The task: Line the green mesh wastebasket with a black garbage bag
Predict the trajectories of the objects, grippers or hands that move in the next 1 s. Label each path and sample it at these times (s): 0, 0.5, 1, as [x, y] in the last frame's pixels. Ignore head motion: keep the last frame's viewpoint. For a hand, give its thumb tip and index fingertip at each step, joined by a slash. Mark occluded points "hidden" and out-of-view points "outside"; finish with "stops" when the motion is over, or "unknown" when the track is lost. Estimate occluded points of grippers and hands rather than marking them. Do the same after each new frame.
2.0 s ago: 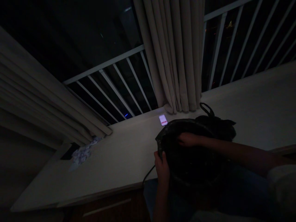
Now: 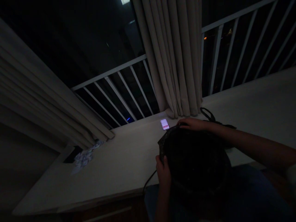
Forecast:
right hand: [180, 128]/[176, 127] [186, 124]/[182, 123] [194, 123]/[189, 123]

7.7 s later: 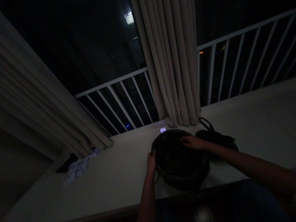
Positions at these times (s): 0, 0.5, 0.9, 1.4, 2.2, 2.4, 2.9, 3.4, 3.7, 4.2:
right hand: [183, 144]/[180, 143] [184, 147]/[180, 146] [183, 147]/[180, 146] [167, 134]/[165, 130] [167, 136]/[165, 131] [166, 135]/[164, 133] [170, 133]/[168, 129] [175, 133]/[173, 129] [177, 159]/[174, 155] [183, 185]/[180, 180]

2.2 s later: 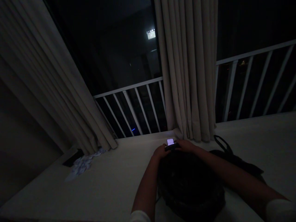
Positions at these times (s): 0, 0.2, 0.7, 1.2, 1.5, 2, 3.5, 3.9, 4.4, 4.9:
black garbage bag: [190, 178] [190, 176] [188, 177] [188, 175] [187, 171] [186, 172] [188, 171] [187, 170] [187, 171] [188, 174]
left hand: [171, 152]/[167, 146] [169, 153]/[169, 148] [170, 152]/[165, 145] [164, 149]/[163, 146] [177, 180]/[176, 169] [183, 212]/[180, 201] [229, 194]/[213, 185] [227, 192]/[214, 182] [233, 194]/[217, 179] [164, 169]/[160, 162]
right hand: [176, 149]/[174, 143] [176, 148]/[174, 146] [180, 147]/[179, 142] [186, 147]/[184, 143] [188, 180]/[184, 174] [193, 217]/[189, 208] [208, 158]/[204, 151] [207, 157]/[202, 149] [209, 166]/[203, 150] [189, 160]/[185, 159]

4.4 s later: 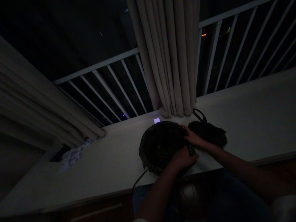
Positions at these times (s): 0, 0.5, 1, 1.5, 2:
left hand: [199, 156]/[190, 146] [145, 148]/[141, 143] [142, 150]/[140, 145] stops
right hand: [184, 138]/[180, 125] [168, 136]/[165, 136] [163, 135]/[160, 137] [156, 133]/[156, 135] [151, 131]/[150, 130]

